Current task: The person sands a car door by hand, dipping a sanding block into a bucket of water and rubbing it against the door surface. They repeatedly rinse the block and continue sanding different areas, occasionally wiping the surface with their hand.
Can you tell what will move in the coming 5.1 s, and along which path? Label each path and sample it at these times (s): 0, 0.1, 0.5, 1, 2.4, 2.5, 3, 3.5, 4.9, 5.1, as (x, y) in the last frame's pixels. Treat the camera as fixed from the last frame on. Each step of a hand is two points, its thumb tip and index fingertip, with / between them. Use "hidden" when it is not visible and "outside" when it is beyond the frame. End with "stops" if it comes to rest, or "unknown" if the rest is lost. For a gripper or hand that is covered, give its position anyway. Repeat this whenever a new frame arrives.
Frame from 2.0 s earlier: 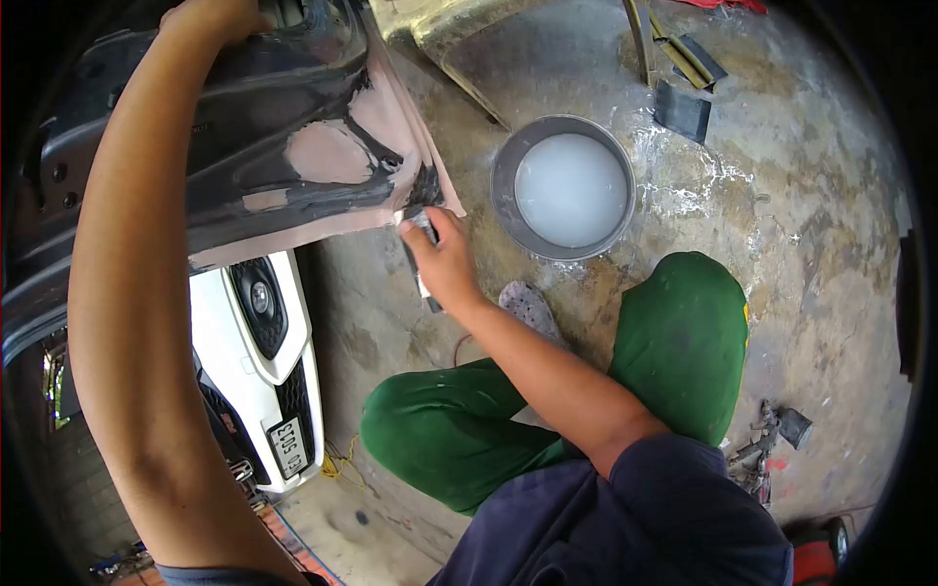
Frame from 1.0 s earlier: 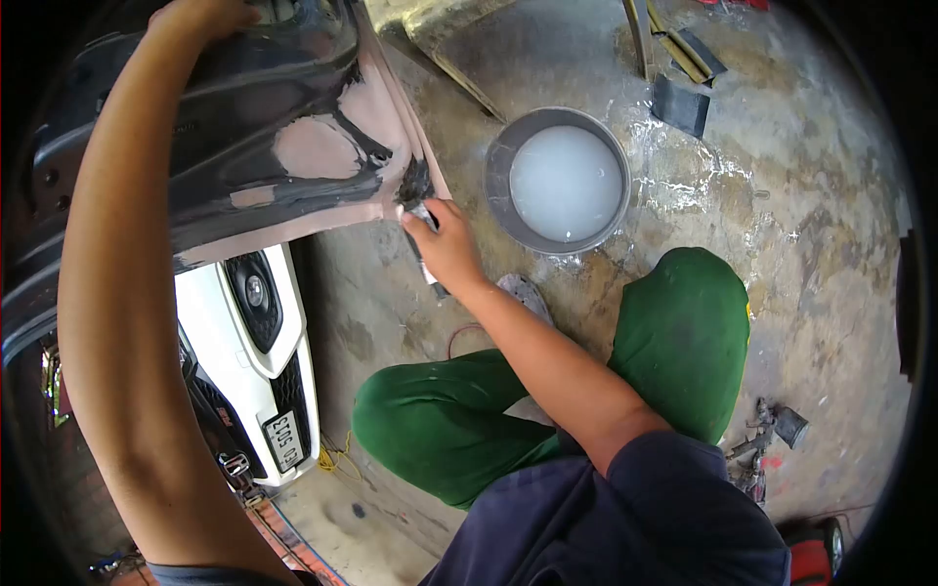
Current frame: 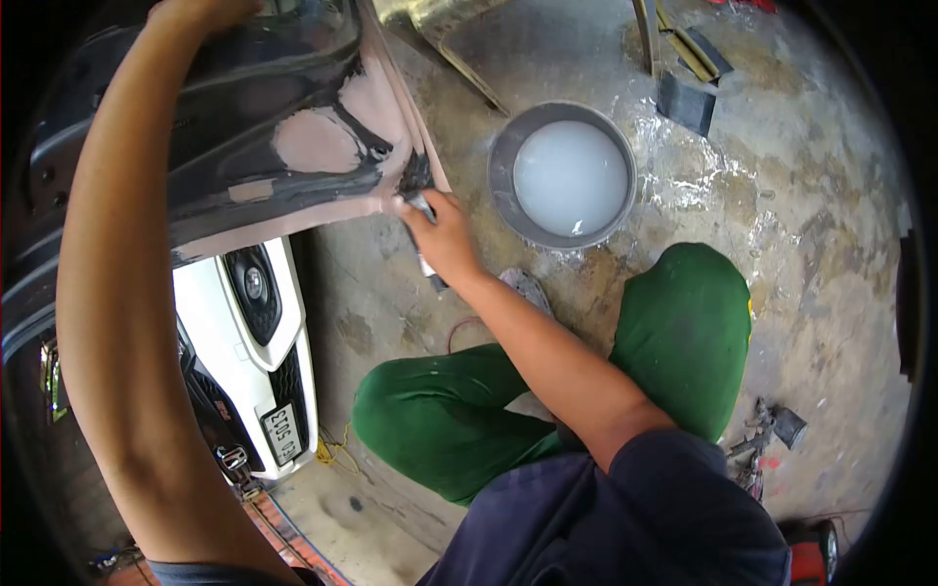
sanding block wrapped in black sandpaper: (424, 242) (417, 245) (448, 224) (533, 143) (548, 163) (549, 171) (572, 183) (525, 198) (516, 165) (497, 181)
left hand: (250, 12)/(215, 15) (245, 10)/(211, 11) outside/(210, 6) outside (500, 216)/(464, 202) (518, 204)/(495, 188) (551, 229)/(553, 222) (512, 204)/(516, 198) (521, 187)/(508, 158) (456, 178)/(496, 160)
right hand: (405, 208)/(416, 207) (399, 206)/(412, 207) (429, 191)/(447, 175) (506, 101)/(528, 88) (517, 134)/(534, 122) (518, 144)/(535, 132) (545, 171)/(571, 156) (485, 183)/(498, 164) (502, 181)/(507, 169) (524, 217)/(503, 185)

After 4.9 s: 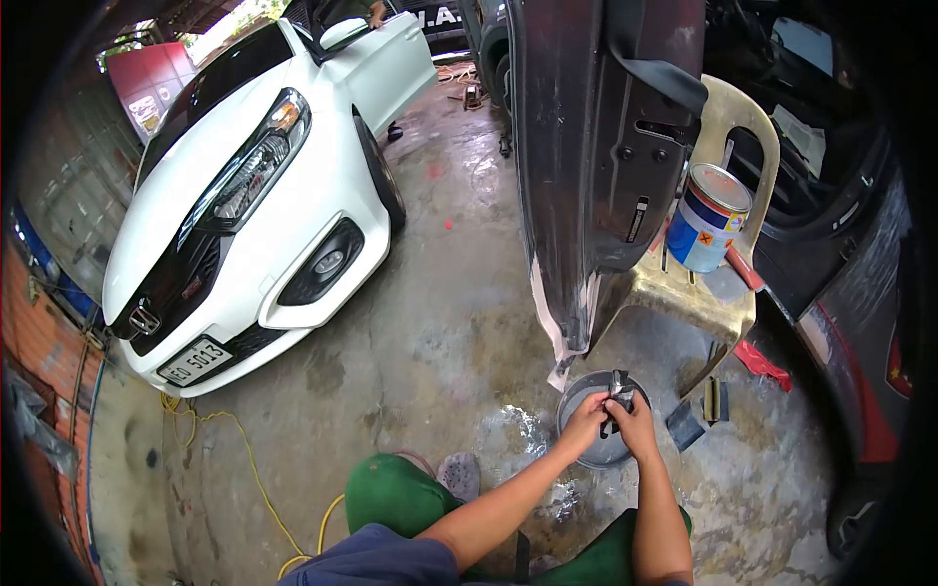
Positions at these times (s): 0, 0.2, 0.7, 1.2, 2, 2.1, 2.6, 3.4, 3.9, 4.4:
sanding block wrapped in black sandpaper: (617, 400) (603, 400) (600, 415) (622, 399) (617, 396) (616, 397) (613, 403) (624, 403) (616, 417) (612, 432)
left hand: (608, 412)/(609, 392) (583, 379)/(598, 387) (594, 412)/(598, 398) (609, 386)/(613, 389) (609, 387)/(608, 389) (607, 388)/(608, 387) (605, 393)/(607, 386) (612, 392)/(607, 381) (606, 396)/(609, 396) (601, 413)/(601, 407)
right hand: (610, 402)/(614, 398) (608, 426)/(613, 404) (609, 429)/(610, 409) (616, 410)/(643, 390) (607, 413)/(634, 388) (606, 414)/(632, 389) (634, 396)/(635, 393) (620, 402)/(638, 382) (632, 400)/(633, 394) (607, 409)/(611, 412)

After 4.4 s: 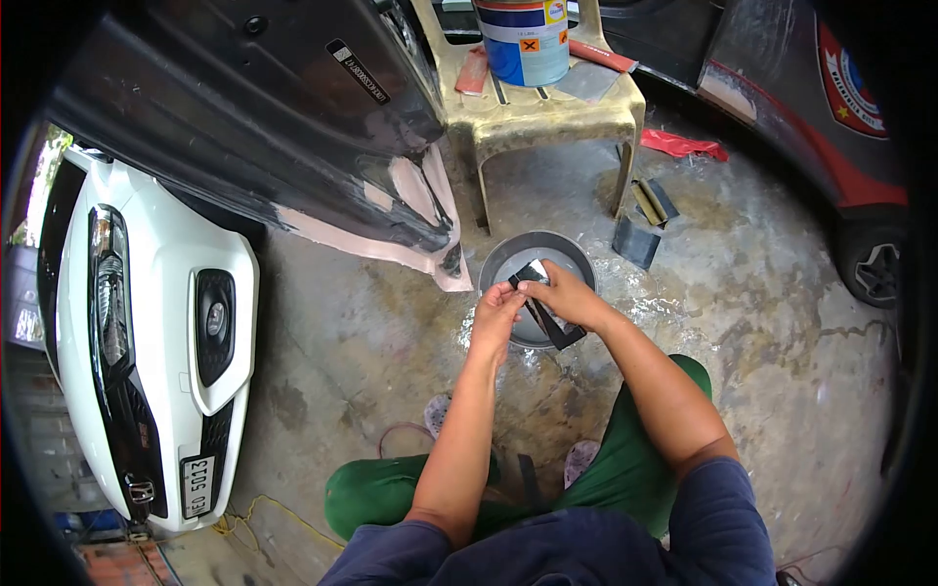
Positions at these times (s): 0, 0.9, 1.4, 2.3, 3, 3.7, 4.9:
sanding block wrapped in black sandpaper: (547, 305) (541, 318) (463, 335) (449, 323) (446, 321) (449, 318) (436, 320)
left hand: (522, 291)/(519, 284) (522, 375)/(507, 351) (496, 62)/(468, 36) (416, 15)/(367, 4) (419, 43)/(388, 32) (421, 50)/(387, 33) (407, 47)/(382, 32)
right hand: (522, 287)/(534, 283) (518, 303)/(530, 298) (466, 297)/(464, 301) (459, 287)/(467, 305) (450, 290)/(463, 303) (455, 289)/(469, 297) (443, 291)/(456, 300)

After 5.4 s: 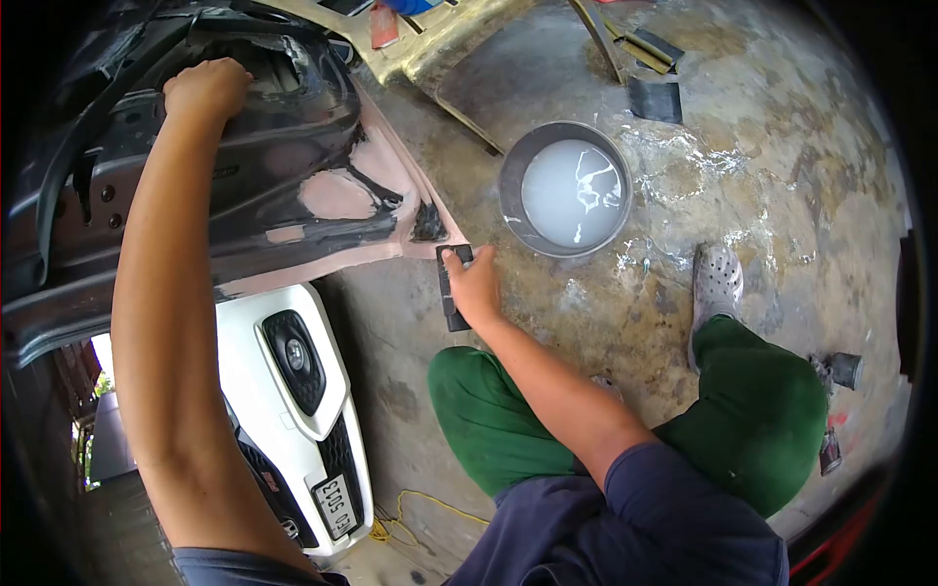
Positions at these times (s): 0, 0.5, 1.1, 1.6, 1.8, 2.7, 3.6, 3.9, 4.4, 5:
sanding block wrapped in black sandpaper: (456, 287) (458, 279) (462, 279) (469, 273) (463, 275) (450, 276) (429, 274) (414, 281) (459, 277) (440, 281)
right hand: (447, 253)/(477, 254) (447, 249)/(477, 252) (450, 248)/(477, 245) (456, 245)/(479, 237) (447, 249)/(471, 235) (426, 248)/(449, 235) (409, 244)/(438, 231) (406, 251)/(431, 231) (441, 244)/(465, 232) (427, 253)/(452, 244)

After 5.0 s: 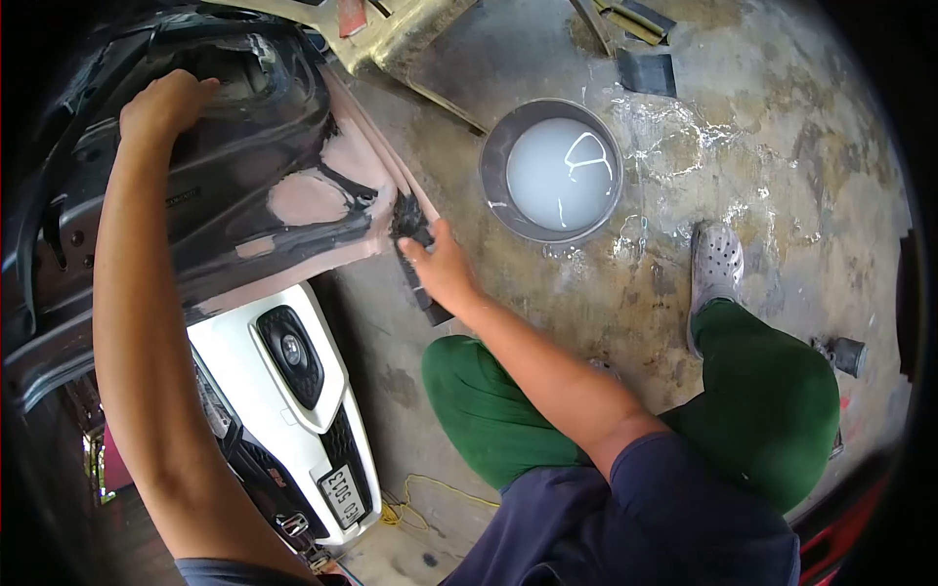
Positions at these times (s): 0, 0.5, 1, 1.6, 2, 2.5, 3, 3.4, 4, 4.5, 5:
sanding block wrapped in black sandpaper: (422, 275) (433, 269) (430, 265) (417, 276) (432, 273) (431, 274) (415, 274) (430, 271) (414, 278) (451, 259) (531, 180)
right hand: (406, 248)/(433, 235) (415, 240)/(439, 225) (412, 238)/(435, 218) (401, 247)/(425, 229) (415, 242)/(440, 231) (414, 246)/(440, 235) (400, 245)/(423, 235) (403, 242)/(427, 228) (399, 244)/(424, 231) (433, 234)/(460, 218) (540, 139)/(561, 150)

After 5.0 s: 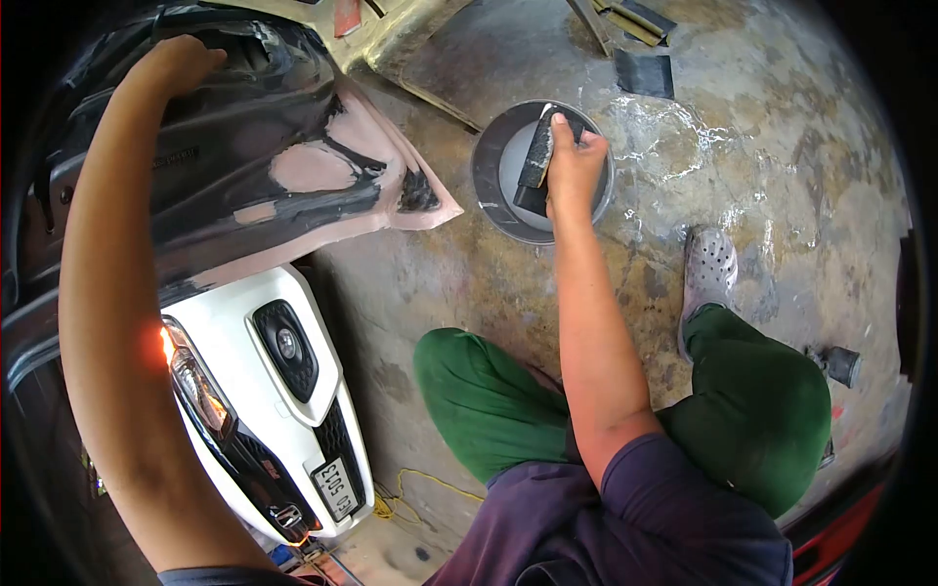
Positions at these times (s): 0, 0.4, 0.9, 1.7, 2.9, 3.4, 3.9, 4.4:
sanding block wrapped in black sandpaper: (545, 161) (570, 148) (596, 149) (602, 145) (554, 166) (520, 188) (458, 259) (454, 260)
left hand: (220, 60)/(192, 69) (352, 29)/(350, 26) (568, 215)/(562, 218) (417, 288)/(413, 245) (433, 219)/(457, 243) (464, 278)/(462, 286) (441, 256)/(446, 256) (440, 258)/(444, 257)
right hand: (556, 119)/(575, 133) (582, 106)/(610, 118) (626, 114)/(632, 124) (637, 114)/(637, 124) (550, 120)/(578, 125) (505, 167)/(542, 159) (443, 224)/(474, 213) (436, 225)/(465, 218)

